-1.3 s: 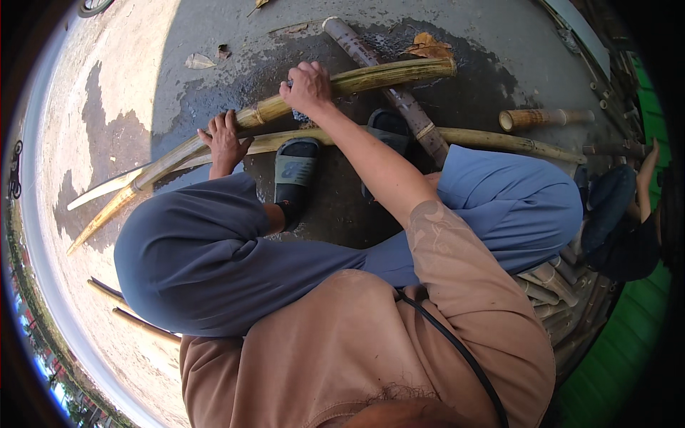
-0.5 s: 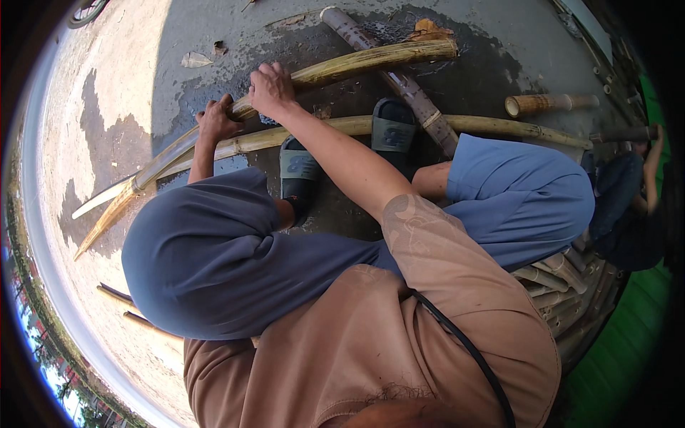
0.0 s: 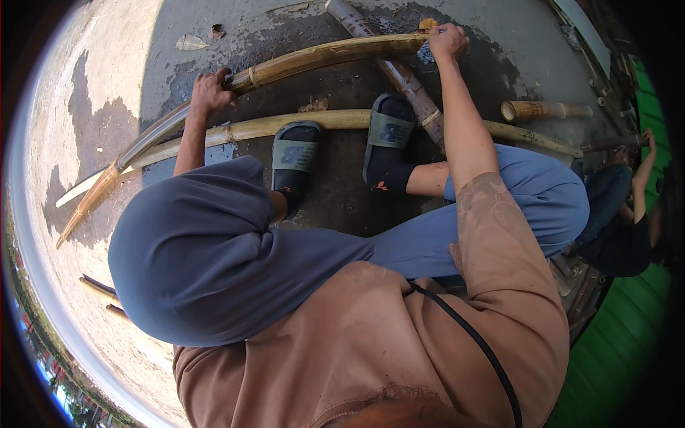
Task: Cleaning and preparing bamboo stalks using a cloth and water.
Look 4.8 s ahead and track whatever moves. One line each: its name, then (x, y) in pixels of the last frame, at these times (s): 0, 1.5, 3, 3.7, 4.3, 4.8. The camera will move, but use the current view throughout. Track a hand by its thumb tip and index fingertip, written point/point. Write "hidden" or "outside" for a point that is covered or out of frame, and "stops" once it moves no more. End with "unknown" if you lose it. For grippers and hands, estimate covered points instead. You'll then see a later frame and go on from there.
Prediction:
long yellow-brown bamboo stalk: (233, 82) (257, 105) (287, 83) (248, 77) (238, 80) (242, 70)
blue-white scrubbing cloth: (427, 50) (441, 57) (499, 81) (446, 52) (345, 53) (269, 68)
left hand: (234, 102)/(229, 77) (250, 121)/(249, 106) (281, 90)/(284, 70) (240, 77)/(239, 70) (238, 95)/(230, 76) (246, 89)/(236, 63)
right hand: (429, 27)/(434, 28) (436, 39)/(444, 45) (506, 65)/(514, 63) (456, 36)/(460, 35) (351, 31)/(354, 29) (271, 49)/(275, 44)

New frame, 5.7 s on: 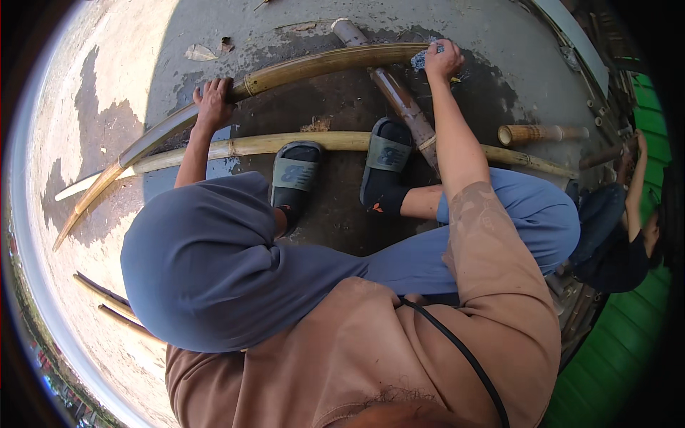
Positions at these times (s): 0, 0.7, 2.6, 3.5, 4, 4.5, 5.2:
long yellow-brown bamboo stalk: (237, 91) (242, 89) hidden (221, 375) (208, 350) (213, 342) (205, 336)
blue-white scrubbing cloth: (422, 59) (376, 61) (459, 22) (411, 16) (415, 30) (404, 44) (512, 54)
right hand: (419, 43)/(423, 43) (380, 37)/(384, 34) (464, 3)/(452, 1) outside (415, 8)/(408, 11) (392, 18)/(388, 26) (475, 36)/(480, 33)

